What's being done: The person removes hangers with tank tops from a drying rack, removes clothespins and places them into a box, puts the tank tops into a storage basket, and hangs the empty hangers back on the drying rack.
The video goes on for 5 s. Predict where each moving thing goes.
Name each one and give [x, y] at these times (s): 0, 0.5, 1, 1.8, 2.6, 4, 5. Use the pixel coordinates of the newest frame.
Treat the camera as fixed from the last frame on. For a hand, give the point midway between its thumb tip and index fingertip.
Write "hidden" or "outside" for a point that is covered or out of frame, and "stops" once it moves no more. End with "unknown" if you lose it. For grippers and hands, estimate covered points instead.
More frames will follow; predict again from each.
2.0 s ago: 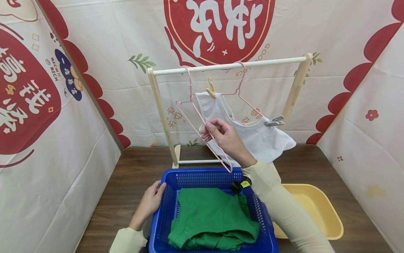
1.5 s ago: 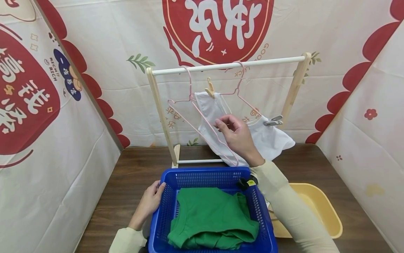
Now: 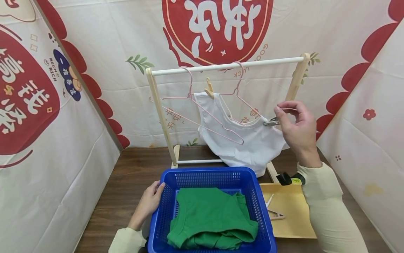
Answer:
pink wire hanger: [237, 98] [237, 98] [237, 98] [237, 98] [236, 98] [241, 94] [250, 91]
beige clothespin: [209, 89] [209, 89] [209, 89] [209, 89] [208, 89] [211, 84] [218, 82]
gray clothespin: [271, 122] [271, 122] [271, 122] [273, 123] [272, 123] [279, 120] [291, 122]
right hand: [283, 107] [285, 110] [278, 116] [271, 127] [269, 130] [275, 127] [285, 129]

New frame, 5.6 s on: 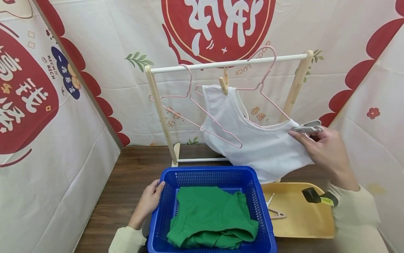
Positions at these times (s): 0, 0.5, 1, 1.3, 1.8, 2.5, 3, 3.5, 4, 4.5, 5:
pink wire hanger: [259, 93] [264, 95] [272, 93] [276, 90] [282, 86] [283, 87] [286, 86] [288, 88] [286, 94] [290, 106] [329, 95]
white tank top: [254, 143] [256, 144] [259, 145] [261, 145] [260, 144] [254, 144] [247, 145] [241, 147] [231, 151] [220, 155] [229, 151]
beige clothespin: [224, 84] [226, 84] [228, 80] [230, 77] [229, 72] [222, 71] [214, 70] [206, 69] [192, 76] [178, 86] [190, 65]
gray clothespin: [307, 128] [315, 130] [331, 131] [339, 132] [349, 132] [354, 135] [362, 142] [367, 147] [369, 155] [379, 168] [392, 171]
right hand: [299, 135] [307, 137] [316, 136] [323, 137] [328, 137] [330, 139] [332, 141] [335, 149] [335, 156] [342, 165] [362, 167]

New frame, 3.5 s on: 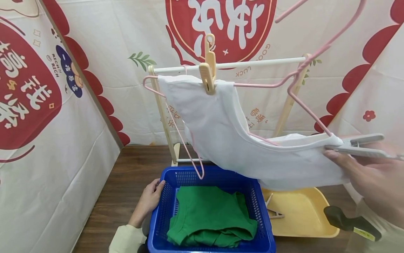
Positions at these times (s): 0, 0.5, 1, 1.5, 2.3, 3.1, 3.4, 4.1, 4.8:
pink wire hanger: [288, 89] [285, 95] [290, 107] [327, 97] [273, 117] [258, 118] [256, 116] [252, 119] [256, 117]
white tank top: [241, 146] [232, 150] [221, 154] [230, 150] [218, 170] [223, 175] [224, 175] [227, 177] [230, 176]
beige clothespin: [208, 70] [195, 77] [181, 86] [193, 66] [186, 106] [192, 108] [196, 106] [201, 109] [207, 107]
gray clothespin: [363, 147] [365, 155] [374, 167] [387, 170] [346, 166] [325, 161] [319, 158] [310, 156] [307, 155]
left hand: [171, 181] [172, 181] [172, 181] [172, 181] [169, 183] [166, 184] [166, 176] [170, 171] [178, 169]
right hand: [332, 149] [333, 155] [339, 164] [358, 166] [320, 172] [304, 167] [301, 165] [296, 164] [295, 165]

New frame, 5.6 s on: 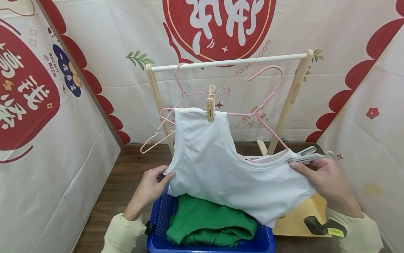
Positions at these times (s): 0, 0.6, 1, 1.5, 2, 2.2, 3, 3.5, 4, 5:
pink wire hanger: [256, 116] [259, 116] [258, 118] [257, 119] [257, 120] [257, 120] [262, 116] [264, 114] [262, 115] [250, 121]
white tank top: [231, 176] [234, 176] [234, 176] [234, 174] [235, 173] [235, 172] [230, 167] [226, 168] [223, 171] [208, 184]
beige clothespin: [211, 105] [218, 105] [218, 107] [218, 108] [218, 109] [217, 108] [220, 103] [222, 99] [219, 101] [206, 107]
gray clothespin: [308, 156] [308, 156] [306, 157] [303, 157] [302, 158] [302, 158] [304, 157] [306, 158] [302, 159] [292, 164]
left hand: [181, 174] [178, 169] [178, 163] [177, 156] [178, 148] [177, 142] [170, 132] [166, 127] [159, 135] [132, 132]
right hand: [296, 165] [296, 166] [295, 166] [293, 167] [293, 167] [293, 167] [294, 165] [295, 164] [292, 166] [284, 171]

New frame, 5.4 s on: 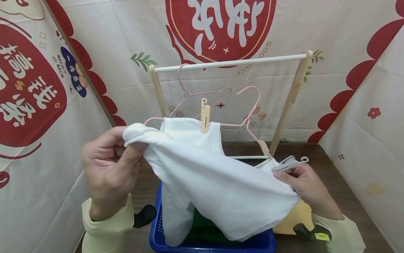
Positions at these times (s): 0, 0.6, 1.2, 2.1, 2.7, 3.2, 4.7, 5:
pink wire hanger: [246, 127] [242, 142] [237, 145] [226, 150] [222, 152] stops
white tank top: [211, 183] [219, 192] [224, 195] [225, 199] [224, 199] [224, 199] stops
beige clothespin: [205, 117] [203, 135] [201, 139] [194, 147] [192, 150] stops
gray clothespin: [287, 165] [285, 172] [281, 173] [270, 173] [264, 172] [262, 171] [258, 169] [258, 167]
left hand: [151, 137] [176, 150] [186, 160] [186, 176] [180, 185] [179, 186] [174, 172] [175, 166]
right hand: [281, 173] [281, 182] [279, 182] [269, 183] [265, 182] [263, 182] [260, 178] [260, 176]

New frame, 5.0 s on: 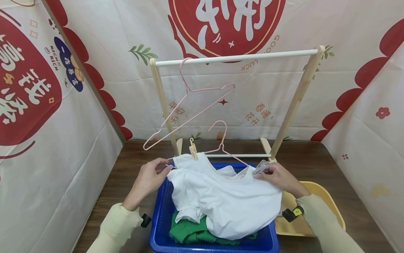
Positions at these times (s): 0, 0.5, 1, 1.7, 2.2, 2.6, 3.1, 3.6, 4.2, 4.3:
beige clothespin: [193, 150] [192, 150] [192, 151] [190, 151] [189, 153] [190, 153] [190, 155] stops
left hand: [176, 165] [185, 156] [191, 150] [195, 147] [197, 149] [200, 152] [200, 155] [198, 159] stops

